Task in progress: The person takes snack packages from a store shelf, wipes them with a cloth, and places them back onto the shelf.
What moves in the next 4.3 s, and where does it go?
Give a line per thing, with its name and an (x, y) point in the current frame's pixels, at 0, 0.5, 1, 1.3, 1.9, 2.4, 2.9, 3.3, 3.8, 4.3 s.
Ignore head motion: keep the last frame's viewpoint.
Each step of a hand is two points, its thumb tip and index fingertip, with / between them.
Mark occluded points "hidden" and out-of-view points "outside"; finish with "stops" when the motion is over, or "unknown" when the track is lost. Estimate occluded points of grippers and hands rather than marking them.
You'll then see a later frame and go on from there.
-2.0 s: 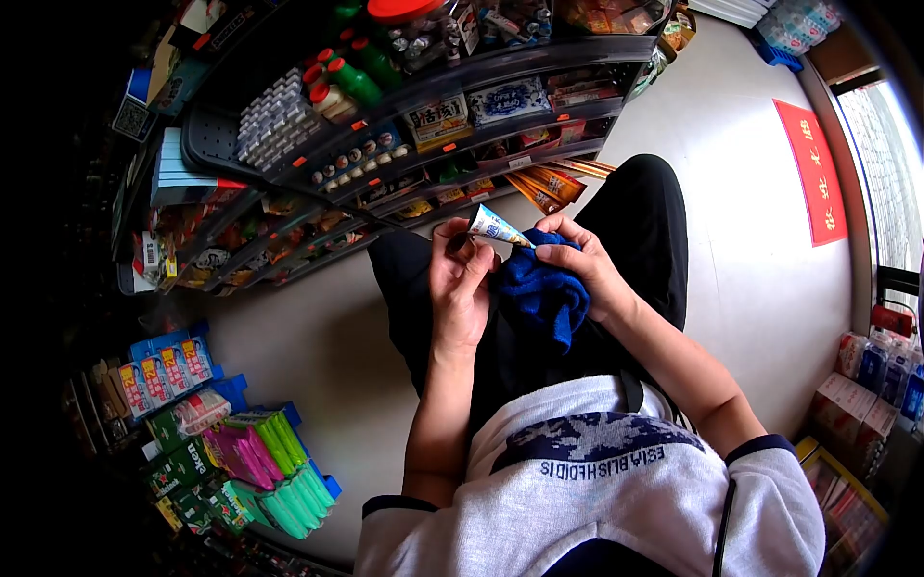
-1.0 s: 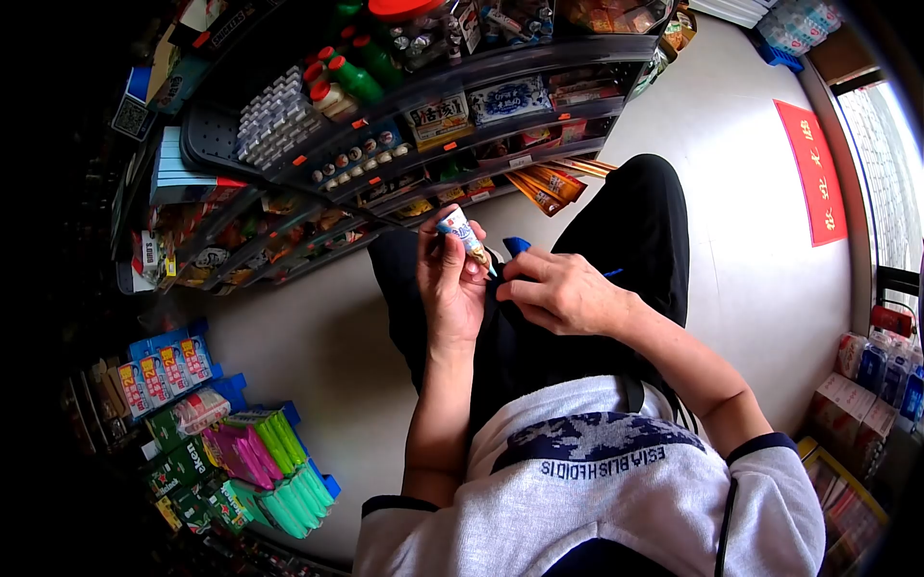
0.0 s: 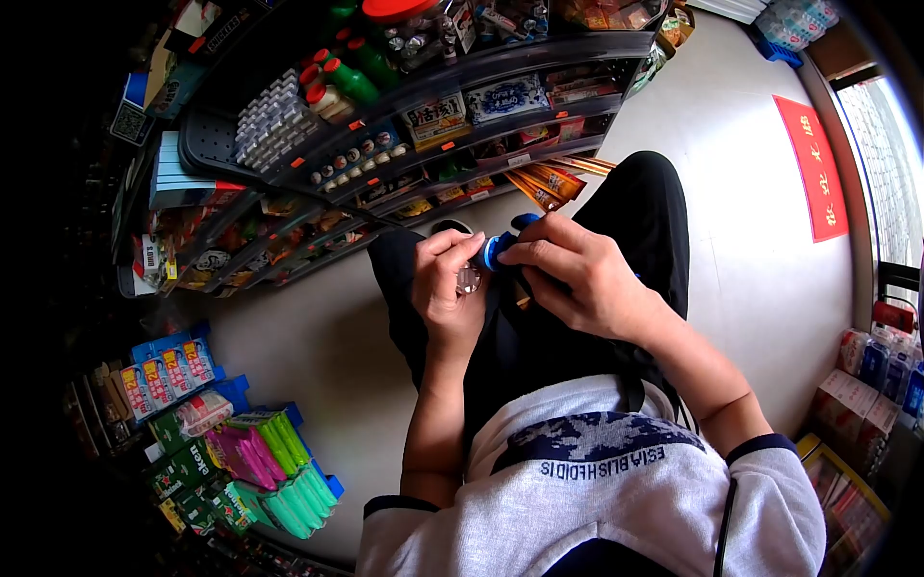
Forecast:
blue cloth: (517, 242) (548, 218) (531, 235) (550, 231) (533, 237) (533, 234) (544, 231) (546, 228) (532, 233) (557, 208)
blue and white cone snack: (489, 254) (489, 253) (504, 261) (510, 274) (514, 283) (508, 277) (518, 266) (522, 269) (495, 238) (480, 222)
left hand: (484, 255)/(479, 232) (508, 260)/(469, 235) (517, 271)/(488, 239) (519, 290)/(497, 251) (514, 299)/(501, 258) (521, 304)/(507, 251) (532, 287)/(506, 243) (532, 283)/(514, 247) (506, 285)/(511, 245) (489, 224)/(487, 216)
right hand: (536, 281)/(514, 259) (560, 238)/(554, 215) (554, 278)/(532, 259) (580, 261)/(560, 247) (537, 297)/(527, 257) (527, 295)/(524, 252) (551, 263)/(544, 227) (554, 258)/(548, 227) (522, 295)/(515, 273) (558, 188)/(554, 177)

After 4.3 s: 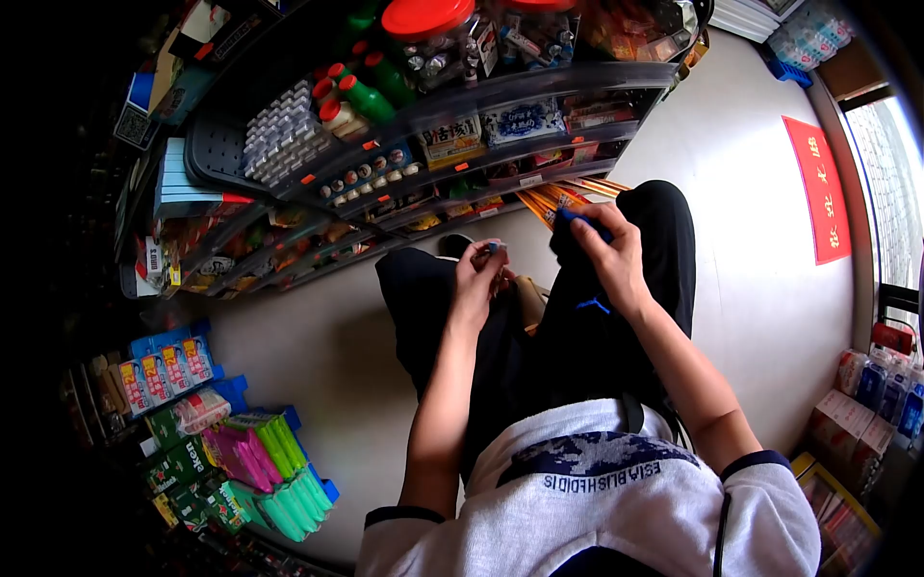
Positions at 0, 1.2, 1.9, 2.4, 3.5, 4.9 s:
blue cloth: (573, 245) (558, 263) (557, 263) (555, 266) (554, 265) (562, 274)
left hand: (502, 252)/(499, 243) (501, 168)/(498, 168) (491, 170)/(487, 164) (524, 176)/(529, 166) (502, 175)/(500, 169) (544, 244)/(519, 223)
right hand: (575, 226)/(572, 213) (561, 232)/(556, 234) (560, 233)/(555, 235) (557, 235)/(554, 237) (557, 235)/(552, 237) (556, 237)/(540, 223)

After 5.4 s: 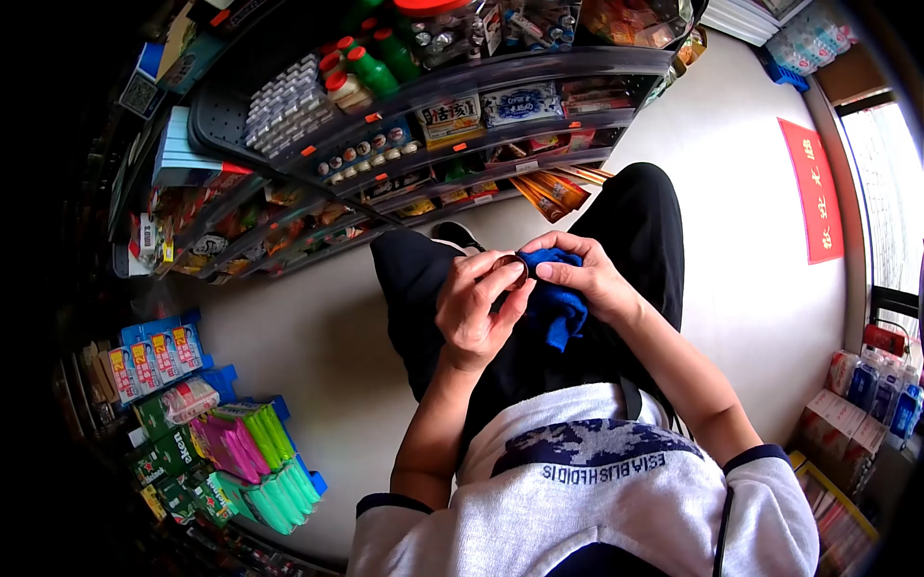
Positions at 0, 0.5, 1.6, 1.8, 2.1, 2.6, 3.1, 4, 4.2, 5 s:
blue cloth: (557, 297) (561, 296) (533, 280) (549, 298) (590, 254) (542, 239) (553, 227) stops
brown cone snack: (514, 268) (510, 296) (505, 275) (507, 275) (504, 280) (481, 253) (485, 191) hidden hidden hidden
left hand: (525, 276)/(515, 264) (531, 301)/(505, 287) (505, 274)/(495, 260) (508, 274)/(495, 264) (529, 288)/(479, 269) (490, 257)/(467, 233) (477, 189)/(470, 188) (505, 155)/(496, 154) (500, 153)/(494, 154) (482, 155)/(483, 155)
right hand: (540, 269)/(525, 253) (557, 277)/(545, 253) (542, 309)/(524, 282) (548, 306)/(527, 285) (596, 217)/(581, 206) (527, 286)/(508, 246) (550, 225)/(546, 212) stops

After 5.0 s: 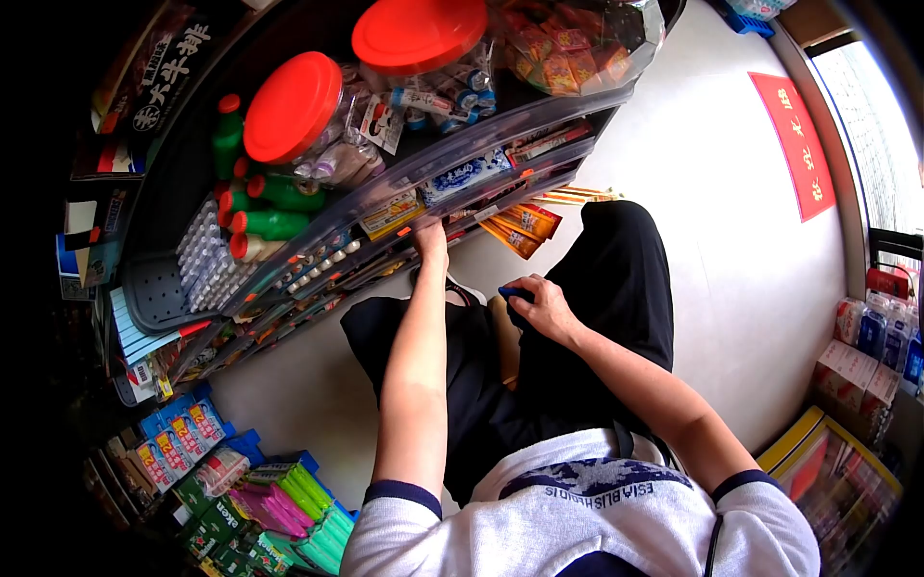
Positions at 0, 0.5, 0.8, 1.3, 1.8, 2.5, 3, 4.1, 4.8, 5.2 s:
blue cloth: (515, 300) (515, 299) (514, 300) (514, 299) (513, 300) (512, 302) (515, 299) (545, 270) (488, 370) (492, 385)
small pink candy box: hidden hidden hidden hidden hidden hidden hidden (489, 263) (461, 365) (454, 383)
left hand: (435, 213)/(435, 213) (434, 214)/(434, 210) (436, 206)/(438, 207) (459, 200)/(453, 206) (480, 213)/(467, 197) (506, 216)/(494, 185) (508, 191)/(491, 179) (477, 261)/(487, 256) (413, 380)/(467, 328) (397, 387)/(448, 338)
right hand: (513, 301)/(508, 288) (513, 302)/(508, 289) (511, 302)/(507, 290) (512, 300)/(507, 289) (511, 302)/(507, 290) (510, 303)/(506, 291) (511, 301)/(507, 290) (543, 264)/(542, 252) (482, 399)/(465, 374) (506, 429)/(470, 422)

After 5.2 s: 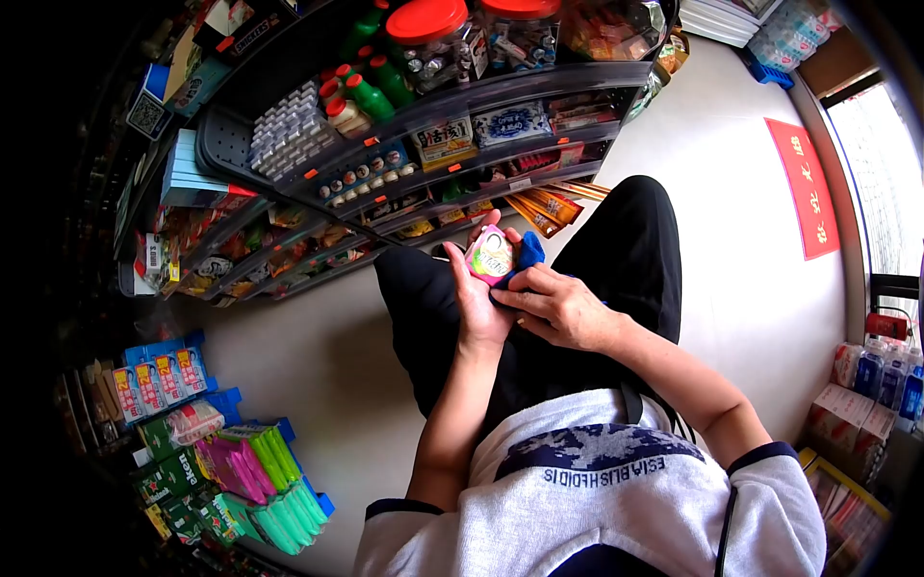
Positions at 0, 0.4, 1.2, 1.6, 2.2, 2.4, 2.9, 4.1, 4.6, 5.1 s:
blue cloth: (527, 257) (541, 240) (547, 251) (536, 240) (556, 290) (546, 298) (530, 268) (527, 249) (524, 268) (543, 258)
small pink candy box: (491, 255) (500, 261) (496, 264) (504, 275) (507, 263) (506, 261) (484, 257) (493, 261) (486, 257) (496, 260)
left hand: (438, 246)/(493, 214) (448, 242)/(507, 217) (508, 261)/(505, 243) (526, 278)/(519, 267) (523, 264)/(498, 228) (489, 254)/(486, 225) (435, 243)/(486, 212) (452, 245)/(500, 222) (441, 242)/(481, 225) (453, 243)/(498, 229)
right hand: (530, 316)/(500, 289) (541, 270)/(526, 239) (549, 255)/(536, 226) (544, 272)/(518, 253) (545, 264)/(533, 247) (529, 273)/(521, 247) (536, 292)/(518, 259) (523, 280)/(514, 251) (520, 309)/(513, 288) (530, 278)/(528, 262)

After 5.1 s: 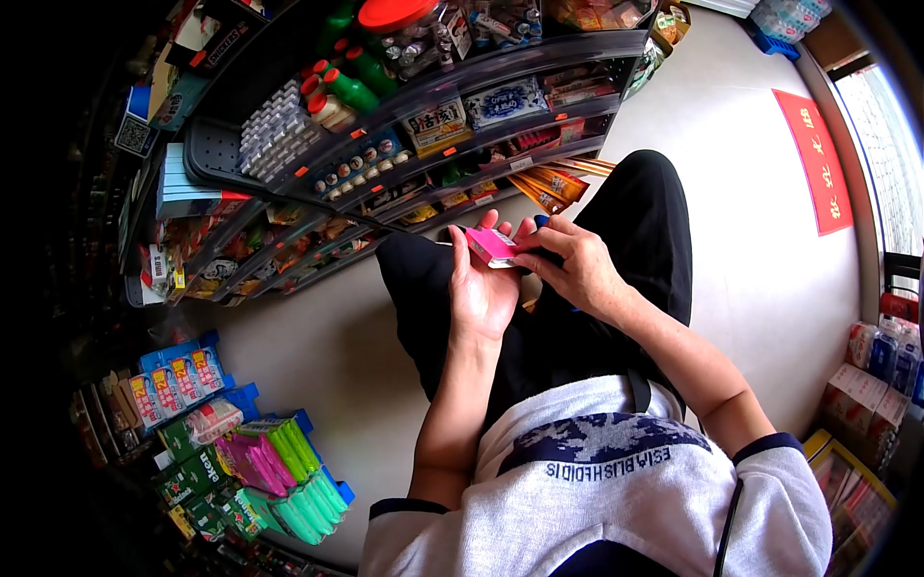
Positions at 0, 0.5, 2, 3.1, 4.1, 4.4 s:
blue cloth: (540, 242) (573, 271) (569, 224) (553, 230) stops
small pink candy box: (491, 247) (503, 235) (499, 192) hidden hidden hidden
left hand: (445, 231)/(491, 214) (483, 239)/(495, 223) (500, 192)/(497, 181) (534, 157)/(534, 149) (519, 154)/(523, 138) (519, 158)/(524, 148)
right hand: (527, 263)/(524, 246) (537, 236)/(542, 238) (565, 204)/(563, 198) (551, 214)/(549, 210) stops

